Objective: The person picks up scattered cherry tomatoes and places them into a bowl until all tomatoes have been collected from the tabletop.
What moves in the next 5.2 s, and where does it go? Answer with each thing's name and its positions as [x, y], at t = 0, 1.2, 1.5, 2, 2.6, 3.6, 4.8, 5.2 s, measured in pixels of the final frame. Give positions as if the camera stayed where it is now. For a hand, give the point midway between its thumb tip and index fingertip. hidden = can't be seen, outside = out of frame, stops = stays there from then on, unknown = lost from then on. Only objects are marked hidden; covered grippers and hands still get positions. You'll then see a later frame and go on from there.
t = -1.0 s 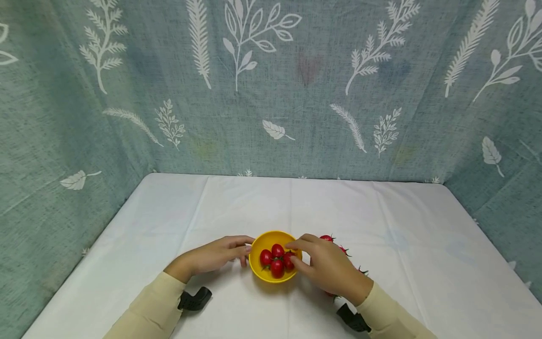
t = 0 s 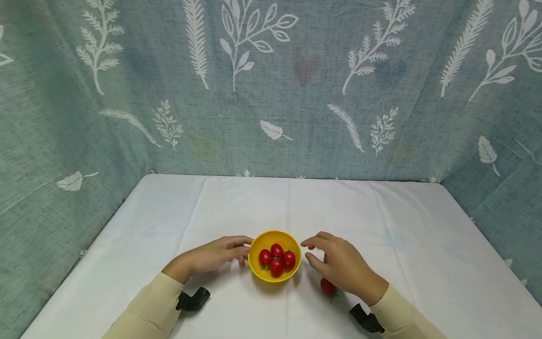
right hand: [293, 251] [296, 262] [295, 265] [294, 266] [296, 259] [312, 244] [313, 249] [312, 250]

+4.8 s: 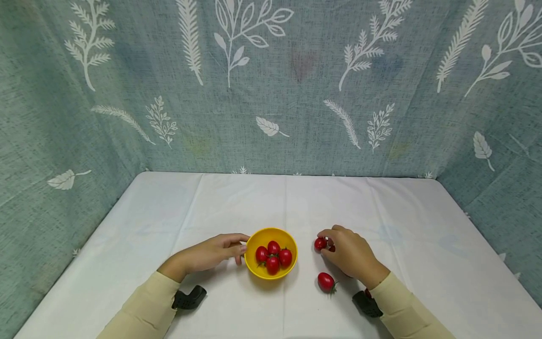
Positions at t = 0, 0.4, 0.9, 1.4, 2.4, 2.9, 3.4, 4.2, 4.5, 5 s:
red cherry tomato: [320, 244] [320, 245] [319, 245] [319, 245] [315, 241] [313, 241] [312, 243] [303, 235] [295, 236] [286, 240]
right hand: [310, 246] [309, 247] [308, 248] [308, 248] [304, 245] [302, 244] [301, 246] [293, 238] [285, 239] [275, 243]

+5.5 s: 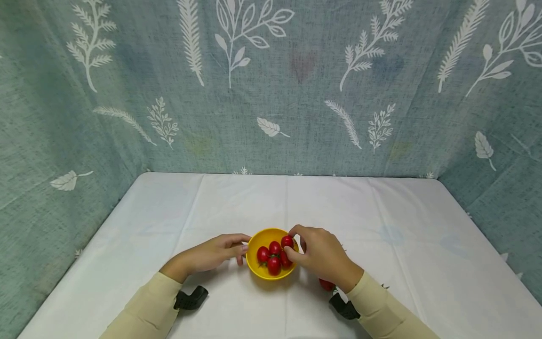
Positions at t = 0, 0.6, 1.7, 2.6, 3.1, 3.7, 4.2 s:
red cherry tomato: [287, 243] [286, 246] [285, 248] [285, 249] [284, 251] stops

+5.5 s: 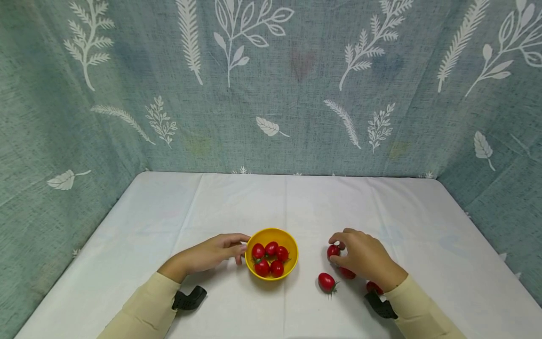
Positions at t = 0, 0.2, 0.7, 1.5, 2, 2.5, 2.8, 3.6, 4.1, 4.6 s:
red cherry tomato: [334, 252] [333, 251] [337, 250] [328, 245] [314, 243] [296, 246] [290, 251] stops
right hand: [321, 252] [320, 252] [321, 252] [312, 245] [297, 244] [279, 246] [274, 251] [272, 254] [275, 252] [277, 251]

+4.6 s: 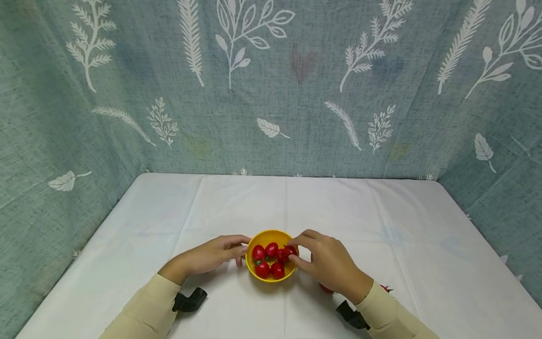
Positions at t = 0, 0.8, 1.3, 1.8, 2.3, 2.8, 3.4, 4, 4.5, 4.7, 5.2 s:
red cherry tomato: [290, 252] [278, 275] stops
red cherry tomato: [348, 275] [348, 275] [348, 275] [348, 275] [348, 275] [348, 274] [346, 270] [327, 257] [299, 256] [294, 255] [288, 254]
right hand: [279, 252] [281, 250] [298, 250] [315, 255] [329, 261] [331, 273] [329, 271] [310, 259] [283, 256] [278, 255] [271, 255]

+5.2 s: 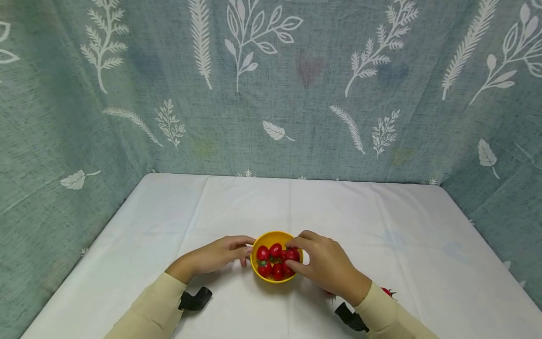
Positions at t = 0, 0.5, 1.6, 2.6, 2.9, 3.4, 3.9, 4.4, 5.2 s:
red cherry tomato: [385, 294] [385, 294] [385, 294] [385, 294] [385, 294] [380, 294] [372, 288] [366, 279] [344, 269]
right hand: [276, 255] [272, 256] [284, 258] [343, 278] [353, 288] [353, 291] [350, 290] [346, 282] [326, 270]

